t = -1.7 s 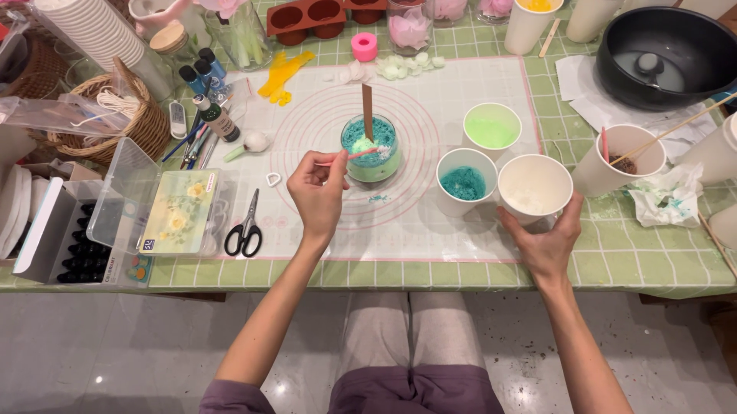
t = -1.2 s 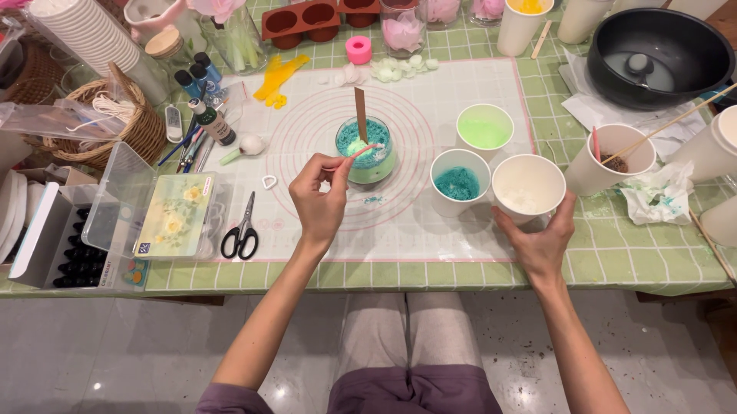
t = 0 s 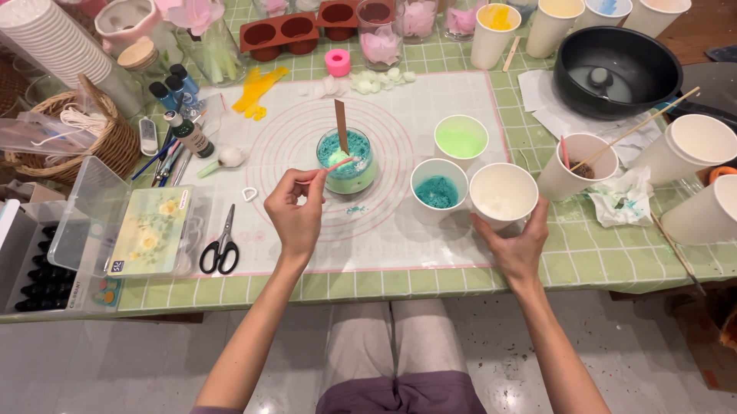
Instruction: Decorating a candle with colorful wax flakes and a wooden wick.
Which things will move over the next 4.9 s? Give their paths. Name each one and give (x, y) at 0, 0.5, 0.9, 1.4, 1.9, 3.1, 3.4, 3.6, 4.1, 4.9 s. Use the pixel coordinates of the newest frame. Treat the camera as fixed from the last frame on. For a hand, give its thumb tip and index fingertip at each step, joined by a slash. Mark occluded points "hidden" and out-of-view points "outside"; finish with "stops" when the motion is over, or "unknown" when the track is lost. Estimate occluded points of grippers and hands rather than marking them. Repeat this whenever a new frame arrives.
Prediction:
small pink spoon: (335, 167) (336, 169) (331, 168) (326, 170) (325, 168) (339, 155) (354, 149) (454, 193) (506, 187) (450, 153)
left hand: (322, 173)/(320, 177) (324, 174)/(322, 178) (315, 175)/(314, 178) (312, 172)/(309, 176) (312, 167)/(308, 173) (327, 154)/(324, 159) (328, 153)/(327, 158) (430, 195)/(429, 196) (492, 184)/(488, 184) (421, 144)/(419, 147)
right hand: (473, 217)/(519, 189) (473, 218)/(521, 189) (473, 217)/(520, 189) (473, 217)/(521, 188) (473, 218)/(521, 188) (474, 219)/(522, 190) (475, 219)/(524, 189) (477, 220)/(525, 188) (480, 227)/(521, 190) (325, 209)/(347, 210)

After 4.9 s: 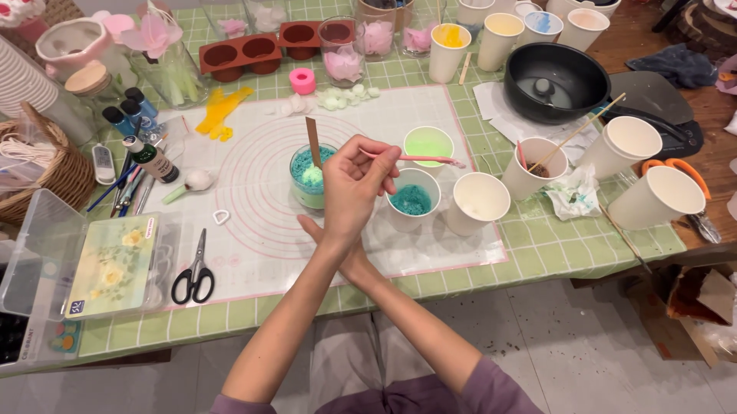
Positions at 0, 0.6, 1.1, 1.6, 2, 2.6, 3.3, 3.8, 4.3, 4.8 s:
small pink spoon: (421, 159) (391, 146) (414, 164) (463, 178) (453, 185) (466, 216) (456, 197) (325, 161) (288, 173) (300, 174)
glass candle jar with wooden wick: (309, 176) (303, 148) (325, 166) stops
left hand: (394, 151)/(392, 155) (358, 141)/(357, 148) (396, 157)/(393, 160) (454, 174)/(451, 177) (445, 184)/(442, 185) (461, 214)/(455, 221) (431, 185)/(429, 195) (293, 155)/(294, 168) (263, 163)/(261, 173) (282, 171)/(280, 175)
right hand: (301, 223)/(323, 223) (316, 182)/(327, 180) (366, 278)/(366, 258) (457, 232)/(514, 184) (461, 226)/(498, 190) (466, 219)/(511, 193) (455, 225)/(499, 192) (450, 224)/(487, 193) stops

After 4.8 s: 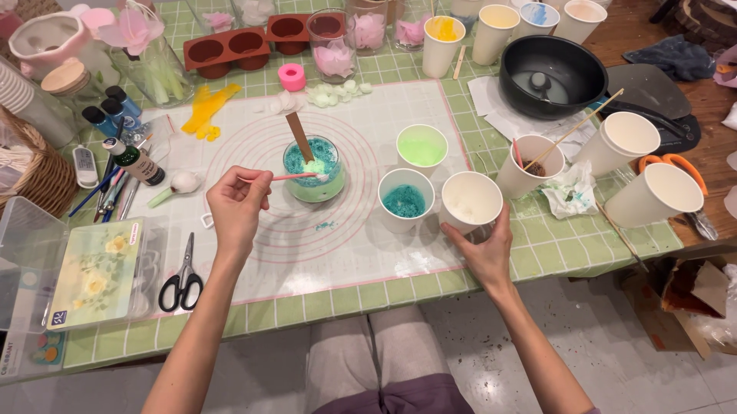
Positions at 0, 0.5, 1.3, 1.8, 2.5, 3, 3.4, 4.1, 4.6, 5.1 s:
small pink spoon: (288, 177) (289, 177) (284, 173) (281, 173) (272, 167) (443, 216) (460, 229) (388, 188) (269, 174) (264, 169)
paper cup of white wax: (470, 202) (470, 201) (471, 201) (472, 202) (470, 203) (466, 218) (462, 215) (468, 204) (469, 202) (475, 207)
left hand: (268, 174)/(266, 179) (271, 177)/(270, 180) (264, 166)/(262, 173) (261, 164)/(257, 172) (249, 158)/(246, 167) (435, 216)/(433, 216) (460, 231)/(454, 232) (357, 178)/(358, 191) (242, 164)/(241, 174) (236, 155)/(236, 165)
right hand: (443, 227)/(482, 194) (443, 227)/(482, 192) (444, 227)/(483, 193) (443, 227)/(482, 193) (444, 229)/(482, 195) (448, 231)/(489, 198) (450, 229)/(490, 200) (443, 234)/(481, 199) (445, 231)/(481, 198) (448, 231)/(497, 191)

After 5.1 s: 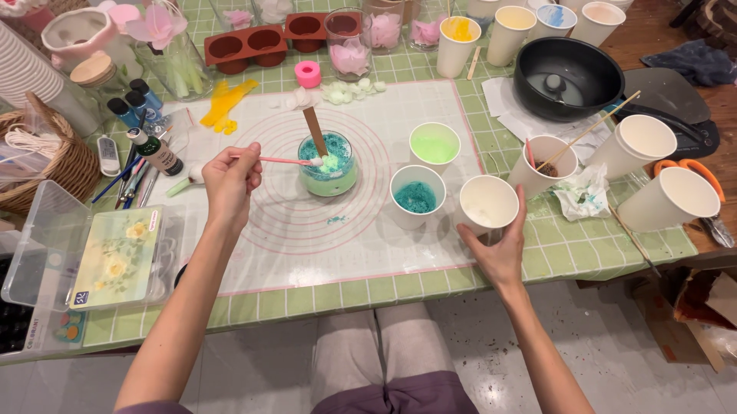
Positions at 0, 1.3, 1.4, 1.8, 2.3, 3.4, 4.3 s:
glass candle jar with wooden wick: (327, 164) (310, 165) stops
right hand: (460, 227)/(510, 189) (296, 188)/(338, 142) (299, 191)/(338, 143) (318, 207)/(364, 149) (321, 201)/(363, 147) stops

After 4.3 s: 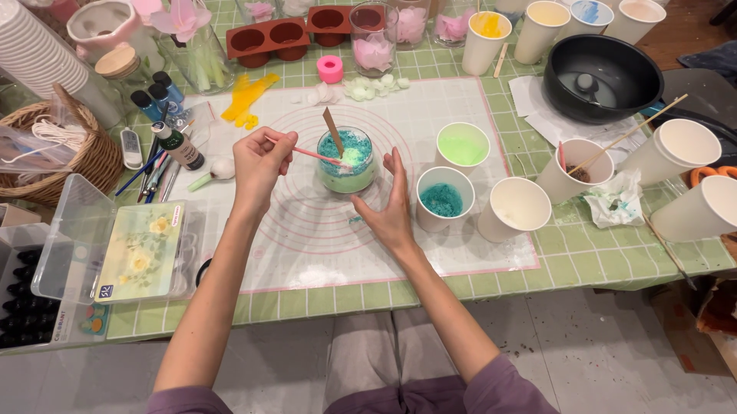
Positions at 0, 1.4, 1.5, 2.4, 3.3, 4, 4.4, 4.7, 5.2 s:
small pink spoon: (311, 154) (308, 148) (310, 150) (308, 149) (314, 148) (316, 147) (316, 147) (316, 148) (326, 128)
left hand: (294, 135)/(288, 146) (288, 125)/(283, 135) (291, 128)/(286, 137) (291, 126)/(285, 136) (298, 126)/(293, 136) (297, 124)/(292, 134) (298, 124)/(293, 133) (302, 126)/(296, 134) (297, 104)/(293, 114)
right hand: (353, 200)/(397, 149) (352, 198)/(355, 169) (351, 198)/(359, 167) (354, 196)/(382, 153) (355, 196)/(385, 153) (356, 195)/(385, 153) (356, 196)/(385, 154) (355, 196)/(386, 154) (354, 205)/(385, 164)

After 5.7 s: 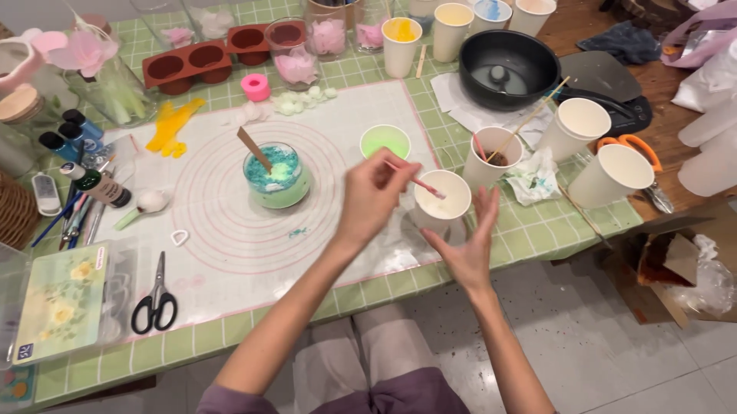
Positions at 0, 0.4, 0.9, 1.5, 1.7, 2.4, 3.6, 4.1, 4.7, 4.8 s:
small pink spoon: (420, 183) (430, 187) (444, 192) (390, 183) (400, 195) (398, 198) (212, 176) (224, 175) (237, 173) (239, 173)
paper cup of white wax: (441, 200) (452, 199) (443, 197) (429, 200) (426, 196) (439, 207) (427, 205) stops
left hand: (412, 167)/(409, 172) (453, 191)/(442, 189) (441, 177)/(435, 184) (385, 186)/(381, 188) (394, 203)/(389, 205) (370, 181)/(371, 195) (181, 166)/(185, 177) (193, 166)/(196, 176) (210, 161)/(212, 171) (214, 161)/(214, 171)
right hand: (428, 229)/(503, 188) (425, 227)/(453, 189) (430, 216)/(468, 175) (404, 195)/(456, 178) (403, 193)/(454, 185) (408, 230)/(450, 194) (231, 212)/(298, 157) (263, 203)/(310, 133) (278, 202)/(320, 142) (279, 201)/(319, 143)

